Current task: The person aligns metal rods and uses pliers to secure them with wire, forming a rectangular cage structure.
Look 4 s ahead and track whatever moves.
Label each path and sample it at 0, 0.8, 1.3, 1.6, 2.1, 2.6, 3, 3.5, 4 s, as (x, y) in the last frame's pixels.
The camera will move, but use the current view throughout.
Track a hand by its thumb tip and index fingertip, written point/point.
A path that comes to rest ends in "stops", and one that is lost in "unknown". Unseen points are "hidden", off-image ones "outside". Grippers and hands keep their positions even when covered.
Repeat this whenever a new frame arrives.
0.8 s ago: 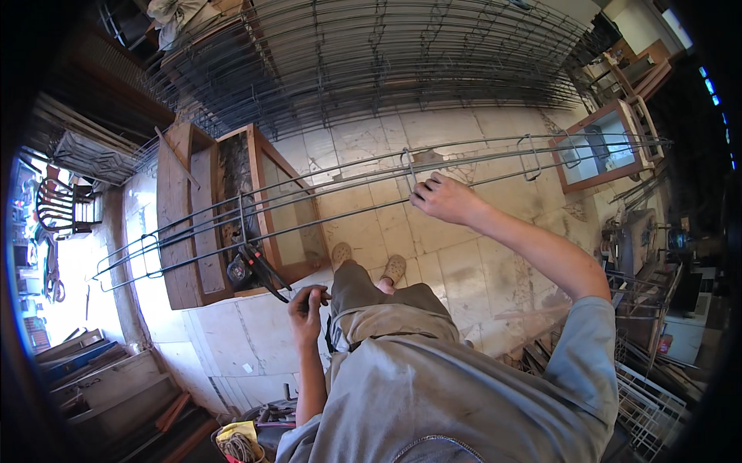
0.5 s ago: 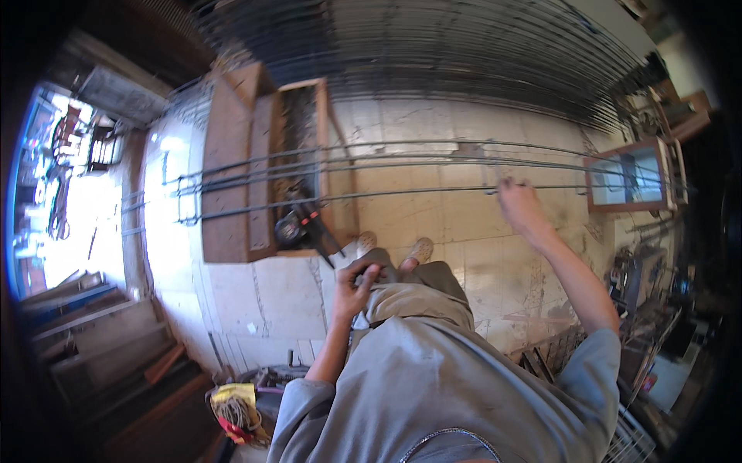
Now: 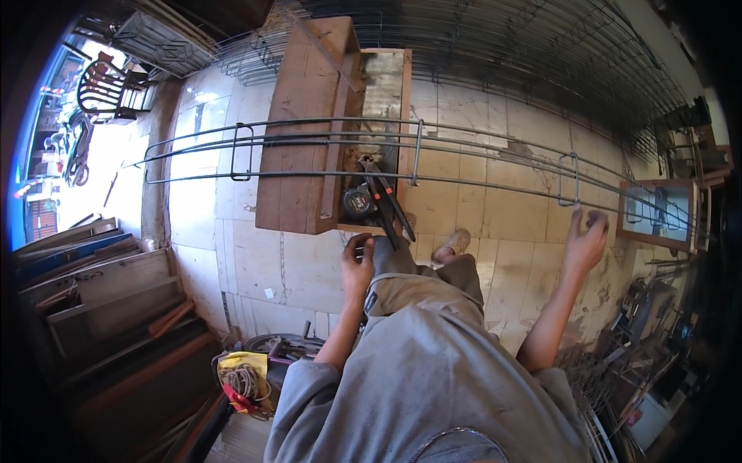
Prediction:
pliers with black and orange handles: (384, 199) (389, 190) (412, 216) (474, 256) (607, 256) (610, 223) (609, 223) (613, 219) (614, 235)
left hand: (372, 241)/(371, 238) (392, 232)/(389, 228) (400, 233)/(390, 223) (429, 256)/(424, 247) (561, 218)/(564, 200) (568, 216)/(567, 202) (570, 215)/(568, 202) (570, 214)/(568, 201) (603, 243)/(615, 223)
right hand: (572, 209)/(580, 215) (398, 211)/(397, 184) (415, 219)/(415, 217) (487, 286)/(485, 282) (606, 302)/(611, 289) (618, 265)/(622, 258) (616, 266)/(622, 258) (624, 258)/(626, 242) (630, 245)/(627, 246)

